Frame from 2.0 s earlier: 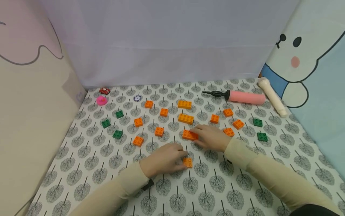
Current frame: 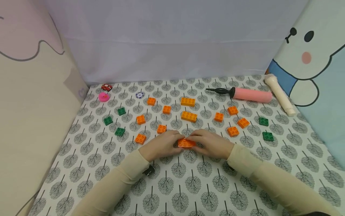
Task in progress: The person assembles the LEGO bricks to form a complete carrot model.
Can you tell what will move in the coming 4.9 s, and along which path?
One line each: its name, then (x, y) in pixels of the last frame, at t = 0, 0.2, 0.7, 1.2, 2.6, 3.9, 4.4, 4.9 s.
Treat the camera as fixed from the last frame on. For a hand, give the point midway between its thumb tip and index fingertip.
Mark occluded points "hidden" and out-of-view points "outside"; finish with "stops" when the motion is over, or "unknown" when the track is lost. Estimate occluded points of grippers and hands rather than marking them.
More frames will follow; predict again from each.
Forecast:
long yellow-orange brick: (189, 116) (189, 116) (189, 116) (189, 116) (197, 127) (197, 141) stops
right hand: (188, 144) (188, 144) (188, 145) (187, 145) (196, 128) (198, 143) stops

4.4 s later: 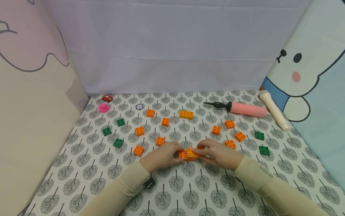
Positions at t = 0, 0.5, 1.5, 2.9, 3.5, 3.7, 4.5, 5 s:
long yellow-orange brick: (187, 115) (187, 115) (187, 115) (187, 116) (179, 140) (178, 146) (178, 151) (178, 152)
left hand: (185, 157) (185, 158) (170, 144) (185, 117) (178, 140) (176, 147) (178, 152) (177, 153)

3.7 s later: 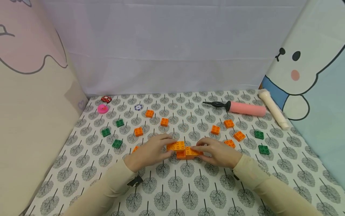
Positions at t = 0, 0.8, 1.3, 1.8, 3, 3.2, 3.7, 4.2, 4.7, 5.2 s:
long yellow-orange brick: (176, 146) (177, 151) stops
small orange square brick: (230, 144) (230, 144) (230, 144) (230, 144) (227, 144) (218, 144) (201, 150) stops
left hand: (174, 147) (177, 152) stops
right hand: (194, 154) (193, 154) (193, 154) (196, 152) (223, 146) (216, 145) (200, 151) stops

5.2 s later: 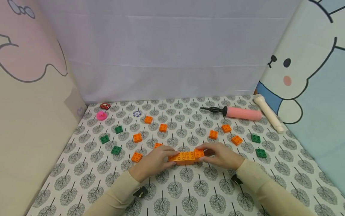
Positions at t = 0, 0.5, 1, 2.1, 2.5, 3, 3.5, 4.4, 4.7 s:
small orange square brick: (237, 140) (237, 140) (237, 140) (204, 145) (192, 153) stops
right hand: (196, 154) (219, 140) (232, 140) (202, 145) (190, 154) (190, 156) (189, 157) (194, 155) (198, 154)

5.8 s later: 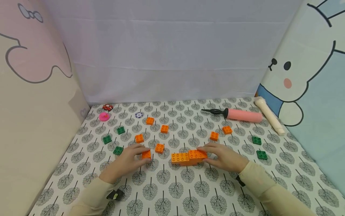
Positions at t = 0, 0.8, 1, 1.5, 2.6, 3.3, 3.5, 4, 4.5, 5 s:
small orange square brick: (146, 154) (183, 154) stops
small orange square brick: (160, 148) (160, 148) (160, 148) (160, 148) (160, 148) (160, 148) (159, 149) (171, 152) (175, 154) (175, 154)
left hand: (150, 155) (186, 155) (187, 155) (187, 155) (174, 153) (160, 149) (160, 149) (172, 153) (175, 155) (176, 155)

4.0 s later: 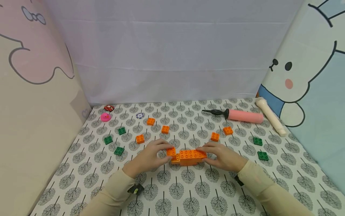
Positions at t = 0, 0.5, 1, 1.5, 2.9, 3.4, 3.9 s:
small orange square brick: (215, 137) (215, 137) (215, 137) (215, 137) (215, 136) (215, 136) (207, 142)

